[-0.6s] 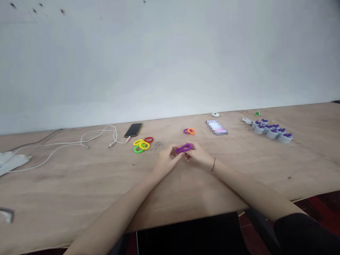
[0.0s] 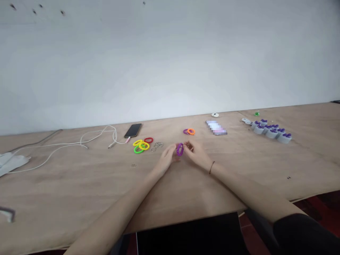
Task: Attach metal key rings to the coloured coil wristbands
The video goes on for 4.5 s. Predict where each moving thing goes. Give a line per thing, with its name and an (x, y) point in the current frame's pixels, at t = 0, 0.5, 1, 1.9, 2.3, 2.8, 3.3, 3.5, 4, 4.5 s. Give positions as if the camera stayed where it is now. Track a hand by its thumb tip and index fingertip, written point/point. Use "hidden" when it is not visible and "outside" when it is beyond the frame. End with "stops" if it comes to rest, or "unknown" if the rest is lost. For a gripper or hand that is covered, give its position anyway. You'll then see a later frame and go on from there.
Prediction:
purple coil wristband: (180, 149) (179, 153) (134, 134) (142, 144) stops
purple coil wristband: (186, 131) (186, 131) (186, 131) (186, 131) (186, 131) (185, 132) (182, 143) (182, 154) (182, 152) (179, 151)
small metal key ring: (183, 145) (182, 146) (174, 148) (158, 142) hidden hidden hidden hidden hidden hidden
left hand: (176, 145)/(181, 145) (179, 149)/(182, 148) (134, 133)/(134, 130) (141, 139)/(144, 140) (161, 148)/(164, 144) (173, 154)/(178, 153) (173, 148)/(176, 143) (181, 152)/(183, 149) (179, 150)/(179, 153) (179, 151)/(181, 153)
right hand: (184, 147)/(182, 148) (182, 146)/(182, 147) (176, 149)/(173, 150) (160, 142)/(158, 143) (188, 139)/(185, 137) (188, 135)/(187, 134) (186, 137)/(183, 138) (184, 147)/(182, 148) (185, 153)/(180, 151) (184, 152)/(180, 153)

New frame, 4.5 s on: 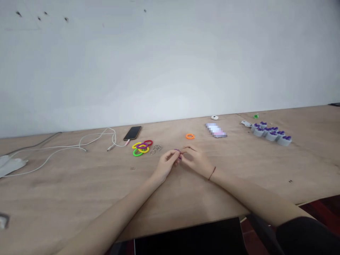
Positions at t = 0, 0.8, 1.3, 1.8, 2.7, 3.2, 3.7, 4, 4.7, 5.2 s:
purple coil wristband: (179, 154) (180, 154) (180, 154) (190, 164) (187, 155) (184, 154) (184, 159) (185, 162) (186, 161) (188, 154)
left hand: (179, 153)/(181, 156) (181, 152)/(183, 156) (179, 155)/(179, 161) (182, 162)/(181, 167) (179, 159)/(177, 165) (179, 155)/(179, 160) (179, 155)/(183, 153) (179, 155)/(183, 150) (180, 159)/(182, 156) (180, 159)/(183, 156)
right hand: (184, 155)/(180, 155) (184, 154)/(185, 158) (184, 157)/(181, 159) (183, 150)/(188, 162) (182, 155)/(182, 153) (181, 156)/(180, 157) (184, 154)/(179, 153) (185, 155)/(180, 155) (182, 156)/(183, 159) (181, 153)/(184, 158)

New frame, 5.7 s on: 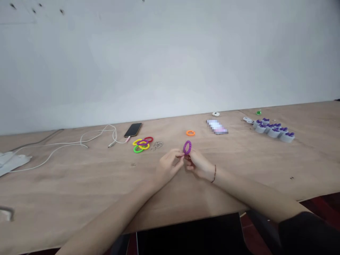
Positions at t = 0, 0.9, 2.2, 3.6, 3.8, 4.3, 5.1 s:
purple coil wristband: (188, 148) (190, 153) (189, 151) (179, 155) (179, 155) (180, 156) (178, 154)
left hand: (181, 158)/(184, 156) (183, 158)/(184, 152) (184, 157)/(184, 151) (182, 151)/(184, 148) (180, 150)/(182, 148) (181, 151)/(182, 151) (177, 148)/(180, 148)

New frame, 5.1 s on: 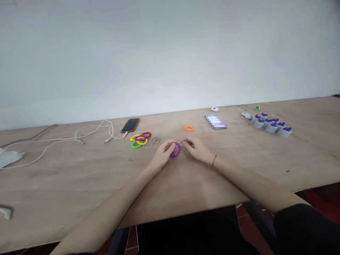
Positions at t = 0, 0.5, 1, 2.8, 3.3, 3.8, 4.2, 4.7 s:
purple coil wristband: (175, 149) (129, 135) (140, 137) hidden hidden hidden (137, 136) (137, 136)
orange coil wristband: (190, 128) (190, 128) (190, 128) (190, 128) (190, 128) (190, 128) (188, 129) (183, 144)
small metal key ring: (182, 143) (172, 141) (159, 137) hidden hidden hidden hidden hidden
left hand: (175, 144)/(177, 144) (128, 132)/(129, 131) (139, 131)/(140, 131) (150, 139)/(150, 137) (151, 139)/(150, 137) (150, 139)/(151, 135) (163, 141)/(166, 138) (178, 148)/(181, 140)
right hand: (184, 143)/(180, 145) (173, 143)/(171, 144) (161, 139)/(159, 139) unknown

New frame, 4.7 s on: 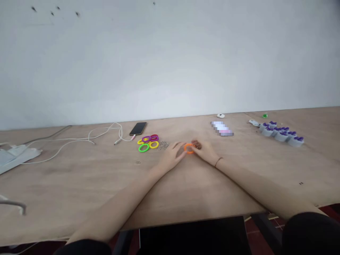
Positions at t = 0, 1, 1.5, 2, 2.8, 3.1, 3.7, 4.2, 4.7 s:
orange coil wristband: (190, 148) (184, 149) (186, 148) (185, 152) (189, 146) (187, 151) (190, 151) (192, 152) (191, 156)
left hand: (185, 152)/(188, 144) (188, 151)/(189, 146) (183, 150)/(186, 146) (185, 149)/(187, 147) (184, 146)/(184, 150) (186, 147)/(186, 150) (189, 149)/(189, 152) (188, 150)/(188, 155) (187, 154)/(186, 159)
right hand: (192, 146)/(191, 143) (189, 149)/(188, 145) (186, 152)/(185, 151) (189, 147)/(187, 148) (190, 149)/(187, 146) (189, 150)/(186, 149) (190, 150)/(189, 152) (191, 151)/(188, 153) (190, 144)/(186, 153)

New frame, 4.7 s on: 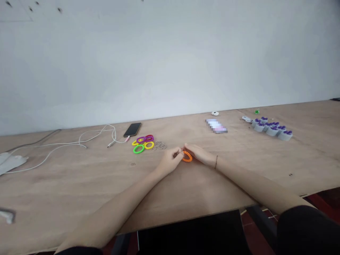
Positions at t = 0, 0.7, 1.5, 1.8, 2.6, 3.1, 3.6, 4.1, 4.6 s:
orange coil wristband: (186, 156) (188, 153) (187, 149) (187, 149) (183, 148) (187, 156) (185, 158) (185, 153) (186, 149)
left hand: (182, 153)/(181, 159) (181, 157)/(178, 161) (179, 152)/(179, 158) (180, 152)/(179, 157) (180, 150)/(181, 150) (183, 151)/(185, 153) (185, 155)/(185, 154) (183, 152)/(180, 153) (187, 153)/(187, 150)
right hand: (185, 144)/(181, 153) (184, 151)/(183, 153) (183, 151)/(181, 151) (183, 152)/(180, 152) (183, 151)/(180, 151) (185, 151)/(182, 151) (188, 153)/(187, 155) (188, 149)/(190, 154) (186, 148)/(187, 153)

